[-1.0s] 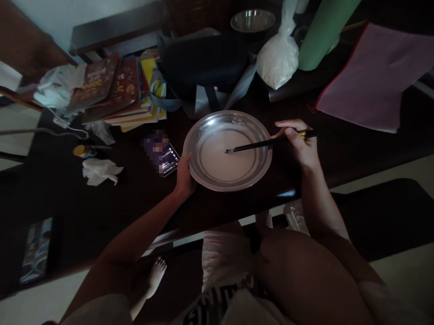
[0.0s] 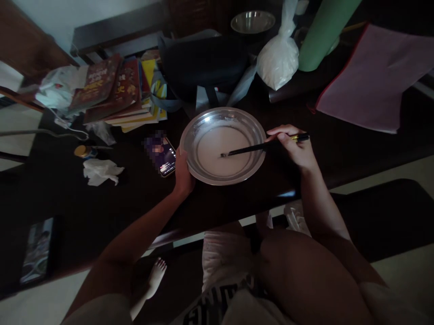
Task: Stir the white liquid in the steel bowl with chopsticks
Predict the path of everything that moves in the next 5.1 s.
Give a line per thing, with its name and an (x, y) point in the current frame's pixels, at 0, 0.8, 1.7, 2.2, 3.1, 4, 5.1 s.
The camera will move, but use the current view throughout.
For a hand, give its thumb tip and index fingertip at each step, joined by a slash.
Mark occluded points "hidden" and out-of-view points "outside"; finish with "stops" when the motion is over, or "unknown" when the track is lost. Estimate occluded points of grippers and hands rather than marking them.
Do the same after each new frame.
left hand: (187, 147)/(192, 149) (177, 145)/(185, 147) (188, 154)/(192, 150) stops

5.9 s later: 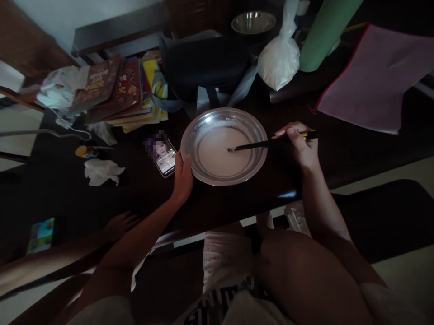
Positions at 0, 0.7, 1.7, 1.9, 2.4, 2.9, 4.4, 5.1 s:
left hand: (188, 154)/(191, 150) (189, 155)/(181, 140) (199, 162)/(190, 143) (200, 162)/(192, 144) (201, 162)/(194, 146) (202, 161)/(196, 147) (149, 146)/(139, 138) (166, 138)/(163, 131)

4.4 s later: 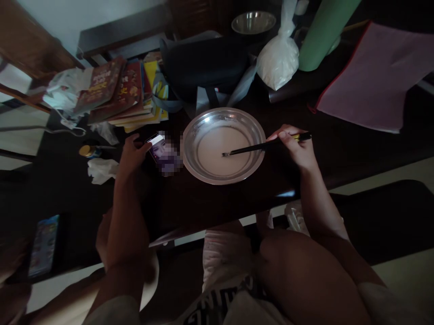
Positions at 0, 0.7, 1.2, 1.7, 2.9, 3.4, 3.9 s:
left hand: (150, 146)/(141, 138) (166, 137)/(163, 131) (191, 146)/(193, 146) stops

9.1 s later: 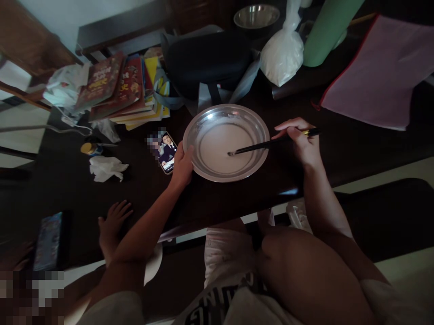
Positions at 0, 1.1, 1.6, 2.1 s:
right hand: (285, 128)/(274, 129) (285, 128)/(273, 130) (278, 133)/(268, 133) (282, 129)/(272, 129)

